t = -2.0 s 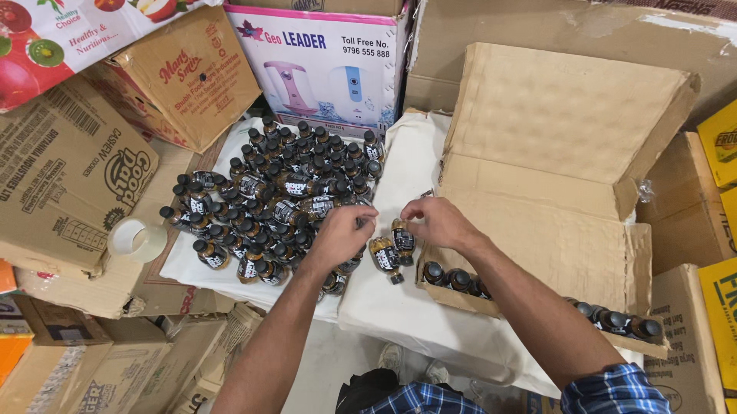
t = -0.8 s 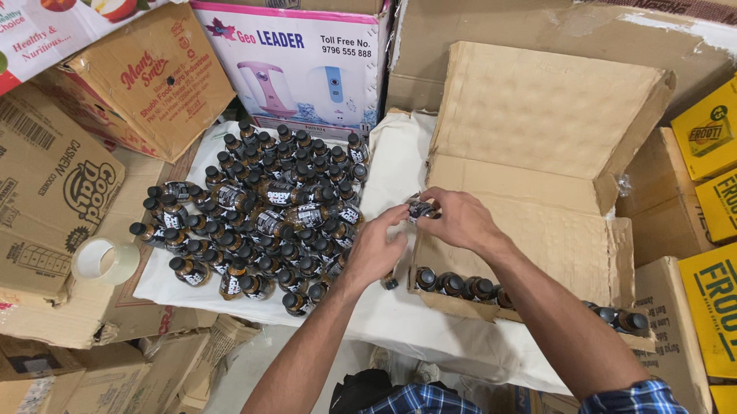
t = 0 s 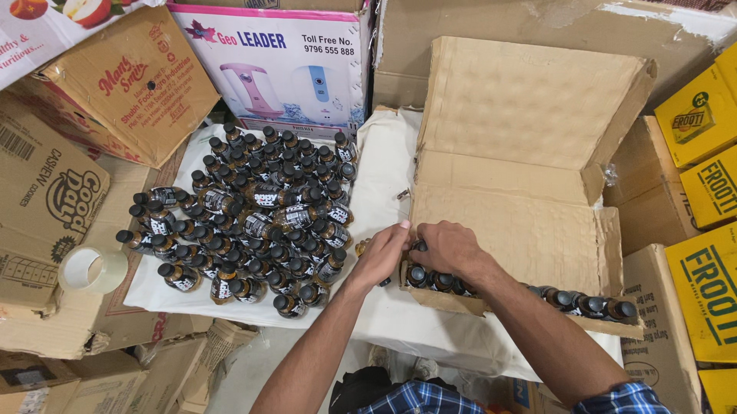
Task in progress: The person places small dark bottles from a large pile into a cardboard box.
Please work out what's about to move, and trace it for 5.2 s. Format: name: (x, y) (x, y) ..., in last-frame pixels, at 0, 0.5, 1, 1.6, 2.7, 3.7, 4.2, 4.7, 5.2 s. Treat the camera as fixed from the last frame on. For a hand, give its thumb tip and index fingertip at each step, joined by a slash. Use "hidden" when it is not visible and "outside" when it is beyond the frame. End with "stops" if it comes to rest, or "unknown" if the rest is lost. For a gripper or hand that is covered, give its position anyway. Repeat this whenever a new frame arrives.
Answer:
small dark Appy Fizz bottle: (370, 254) (370, 254) (368, 263) (367, 271) (378, 217) (451, 253) (445, 256) stops
left hand: (405, 219)/(414, 227) (402, 223)/(416, 237) (404, 228)/(416, 232) (363, 256)/(373, 247) (389, 241)/(364, 221) (452, 257)/(457, 249) (433, 236)/(432, 249) (441, 238)/(437, 248) (378, 221)/(379, 207)
right hand: (412, 254)/(423, 242) (414, 237)/(422, 246) (419, 228)/(419, 228) (379, 250)/(371, 233) (372, 208)/(386, 190) (460, 250)/(450, 248) (462, 252)/(448, 243) (459, 245)/(448, 237) (411, 217)/(400, 199)

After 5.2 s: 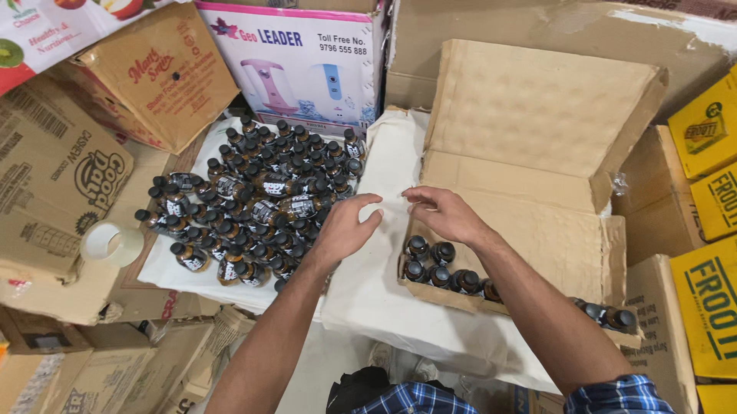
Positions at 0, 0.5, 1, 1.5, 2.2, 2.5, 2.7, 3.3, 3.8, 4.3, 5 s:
small dark Appy Fizz bottle: (332, 256) (332, 256) (335, 249) (348, 239) (471, 221) (487, 242) (477, 250) (470, 256) stops
left hand: (378, 211)/(381, 199) (314, 226)/(315, 216) (327, 248)/(330, 233) (341, 242)/(344, 224) (469, 221)/(474, 204) (486, 242)/(496, 234) (472, 250)/(483, 243) (467, 243)/(478, 229) (413, 228)/(422, 206) (316, 202)/(325, 184) (308, 213)/(313, 199)
right hand: (411, 210)/(402, 193) (336, 221)/(332, 215) (335, 254)/(339, 243) (343, 239)/(351, 232) (477, 218)/(488, 214) (488, 238)/(502, 239) (476, 242)/(490, 250) (483, 238)/(480, 230) (456, 234)/(448, 201) (353, 212)/(351, 189) (320, 207)/(331, 197)

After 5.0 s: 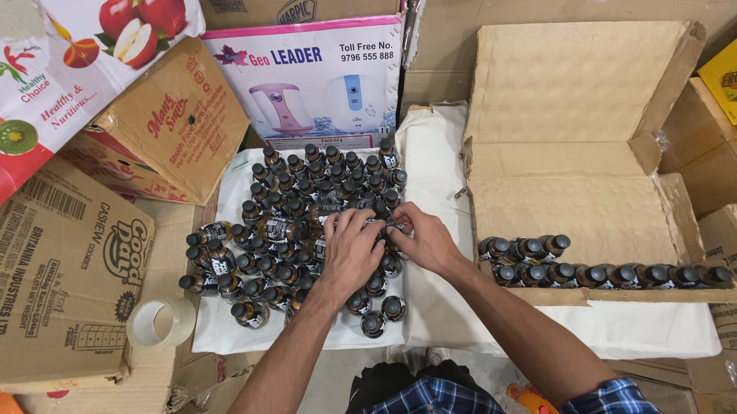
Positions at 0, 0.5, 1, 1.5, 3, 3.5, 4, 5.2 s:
small dark Appy Fizz bottle: (393, 230) (388, 225) (397, 218) (428, 209) (582, 246) stops
left hand: (381, 242)/(382, 225) (376, 243)/(382, 224) (390, 233)/(390, 210) (423, 222)/(422, 191) (592, 244)/(587, 239) (600, 237)/(596, 229) (558, 219)/(564, 186) (334, 246)/(339, 228)
right hand: (391, 232)/(396, 218) (392, 228)/(392, 216) (400, 214)/(402, 201) (433, 207)/(425, 182) (600, 255)/(588, 237) (612, 242)/(593, 230) (590, 210)/(577, 175) (346, 244)/(342, 229)

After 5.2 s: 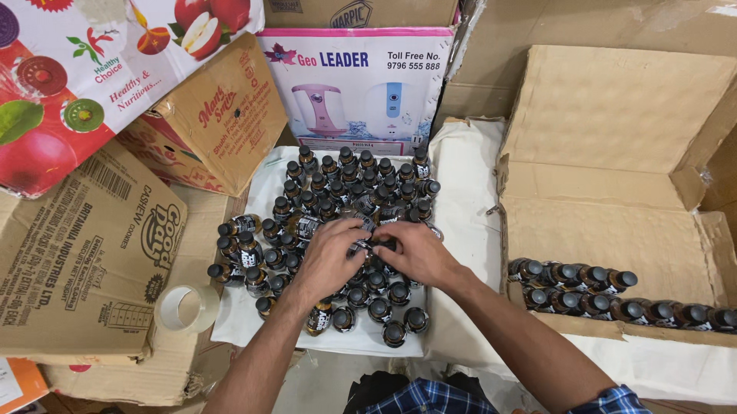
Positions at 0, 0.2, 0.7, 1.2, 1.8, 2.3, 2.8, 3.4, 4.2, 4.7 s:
small dark Appy Fizz bottle: (360, 247) (363, 255) (363, 255) (397, 239) (557, 233) (685, 254) (659, 276) (659, 281) (652, 282) (648, 283)
left hand: (364, 252)/(370, 234) (358, 261)/(365, 245) (359, 271)/(367, 246) (398, 253)/(397, 222) (563, 249)/(551, 215) (707, 275)/(696, 238) (671, 280)/(665, 269) (660, 285)/(664, 269) (562, 272)/(565, 229) (413, 258)/(421, 226)
right hand: (377, 250)/(373, 235) (368, 264)/(367, 248) (370, 264)/(374, 250) (405, 230)/(402, 219) (585, 233)/(580, 203) (729, 259)/(722, 228) (692, 289)/(674, 264) (686, 289)/(666, 270) (620, 267)/(602, 221) (460, 246)/(452, 215)

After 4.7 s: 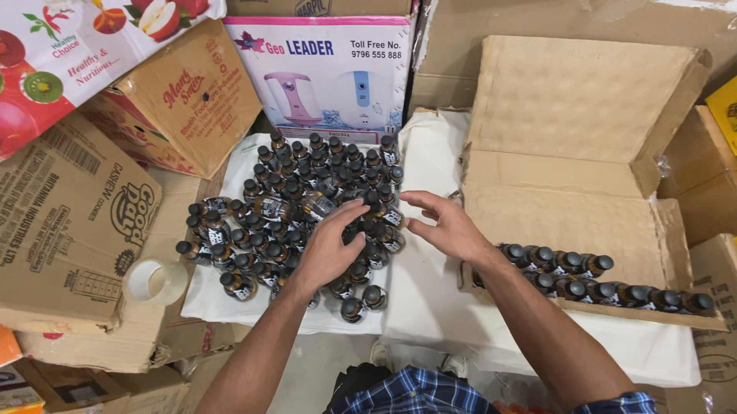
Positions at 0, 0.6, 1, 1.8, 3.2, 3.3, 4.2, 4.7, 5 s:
small dark Appy Fizz bottle: (271, 208) (277, 221) (279, 214) (354, 200) (632, 259) (626, 263) (620, 265) stops
left hand: (359, 234)/(369, 204) (277, 222)/(275, 208) (273, 227)/(267, 200) (359, 216)/(343, 188) (638, 263)/(629, 244) (633, 265)/(623, 248) (634, 258)/(641, 222) (491, 237)/(504, 203) (406, 229)/(416, 196)
right hand: (405, 224)/(400, 195) (297, 219)/(293, 204) (286, 219)/(282, 205) (357, 190)/(353, 169) (661, 265)/(652, 245) (652, 268)/(642, 250) (658, 252)/(654, 212) (546, 239)/(541, 197) (459, 227)/(457, 190)

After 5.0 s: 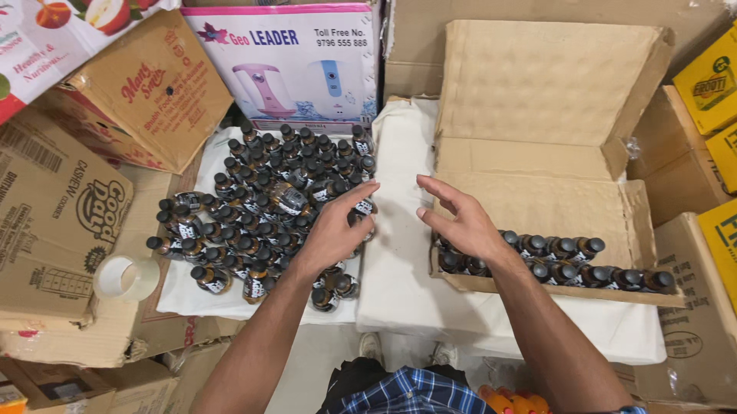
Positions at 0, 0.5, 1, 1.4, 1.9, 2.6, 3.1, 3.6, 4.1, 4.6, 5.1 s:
small dark Appy Fizz bottle: (289, 199) (289, 199) (299, 206) (306, 204) (390, 190) (640, 215) (650, 240) (625, 247) (616, 250) stops
left hand: (368, 218)/(378, 185) (279, 219)/(288, 193) (290, 216)/(298, 198) (297, 213)/(295, 188) (388, 204)/(383, 173) (628, 199)/(631, 200) (671, 219)/(633, 252) (645, 231)/(626, 248) (611, 238)/(626, 197) (490, 224)/(497, 181) (355, 224)/(364, 191)
right hand: (421, 215)/(419, 178) (308, 217)/(311, 196) (303, 222)/(308, 207) (304, 210)/(308, 193) (395, 183)/(398, 160) (658, 208)/(662, 182) (661, 240)/(657, 221) (631, 252)/(622, 234) (651, 236)/(658, 191) (549, 225)/(554, 178) (407, 219)/(408, 182)

